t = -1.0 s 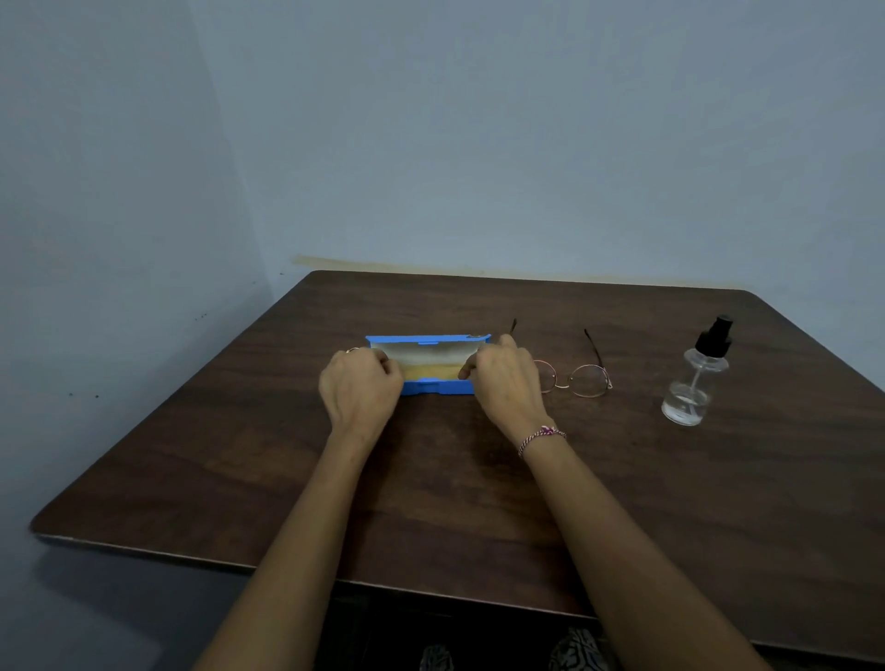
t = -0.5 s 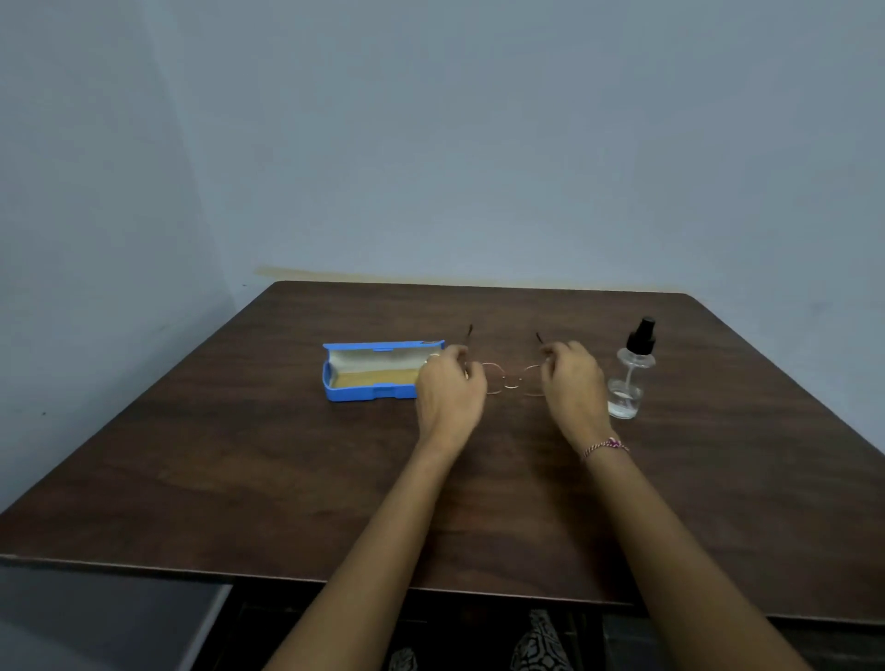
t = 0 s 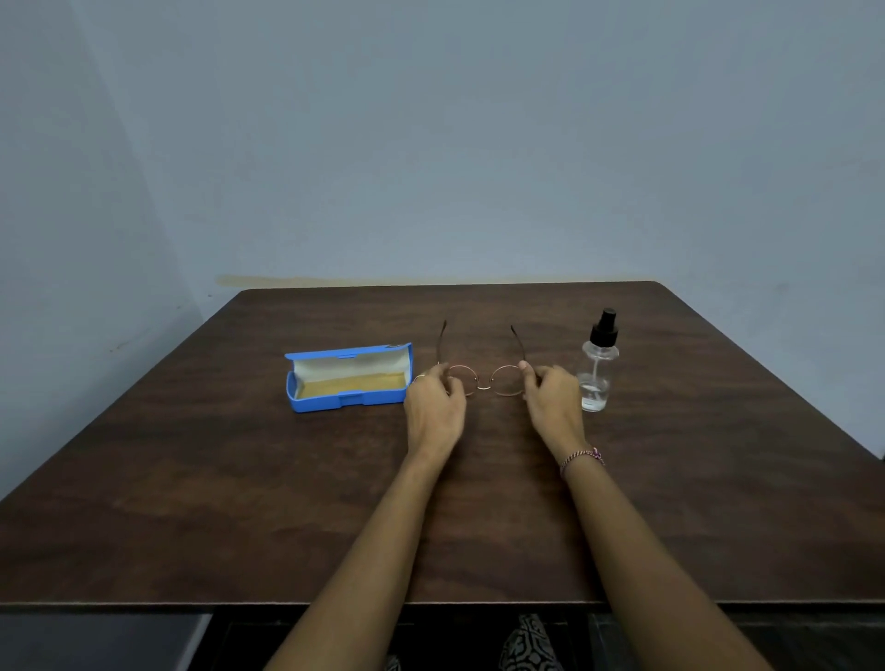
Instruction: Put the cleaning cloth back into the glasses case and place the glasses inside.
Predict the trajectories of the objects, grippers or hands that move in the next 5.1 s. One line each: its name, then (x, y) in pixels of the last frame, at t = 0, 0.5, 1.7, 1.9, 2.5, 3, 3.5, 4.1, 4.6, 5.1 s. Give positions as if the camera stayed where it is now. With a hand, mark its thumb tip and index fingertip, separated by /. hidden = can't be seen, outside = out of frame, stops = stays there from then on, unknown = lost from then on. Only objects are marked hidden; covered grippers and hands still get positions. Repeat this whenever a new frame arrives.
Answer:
thin metal-framed glasses: (484, 382) (479, 361) (480, 356) (480, 358) (479, 357) (476, 344) (476, 343) (457, 357) (363, 376) (347, 369)
left hand: (448, 375)/(446, 364) (427, 351)/(424, 340) (432, 356)/(427, 340) (433, 354)/(428, 339) (423, 365)/(424, 342) (413, 352)/(424, 339) (424, 349)/(428, 342) (411, 369)/(404, 362) (319, 374)/(309, 371) (310, 374)/(297, 368)
right hand: (525, 359)/(529, 397) (521, 361)/(532, 338) (527, 351)/(518, 344) (526, 352)/(519, 343) (524, 354)/(537, 345) (533, 337)/(524, 339) (533, 334)/(524, 336) (507, 362)/(509, 339) (418, 375)/(409, 368) (393, 369)/(389, 371)

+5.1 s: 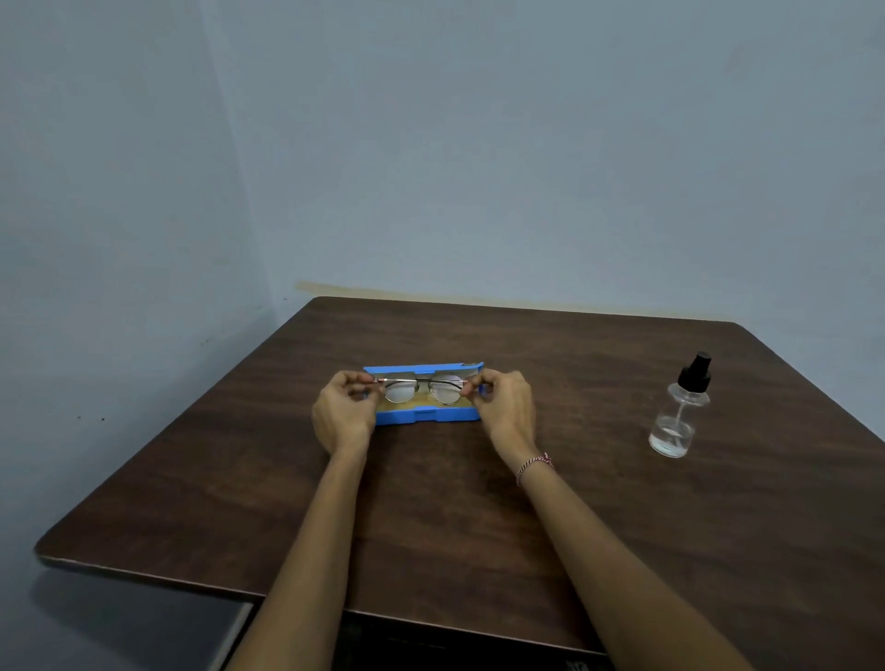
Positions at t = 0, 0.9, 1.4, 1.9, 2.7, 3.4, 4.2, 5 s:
blue plastic glasses case: (423, 394) (423, 394) (423, 394) (432, 393) (433, 396) (434, 398) (459, 392) (516, 415)
left hand: (385, 388)/(375, 381) (384, 390)/(387, 383) (424, 377)/(404, 332) (422, 383)/(417, 358) (417, 393)/(413, 368) (417, 399)/(412, 374) (402, 381)/(389, 378) (522, 353)/(508, 343)
right hand: (465, 391)/(463, 393) (464, 391)/(464, 380) (443, 383)/(467, 336) (444, 387)/(455, 359) (458, 395)/(455, 368) (459, 398)/(456, 372) (512, 387)/(523, 378) (634, 351)/(629, 346)

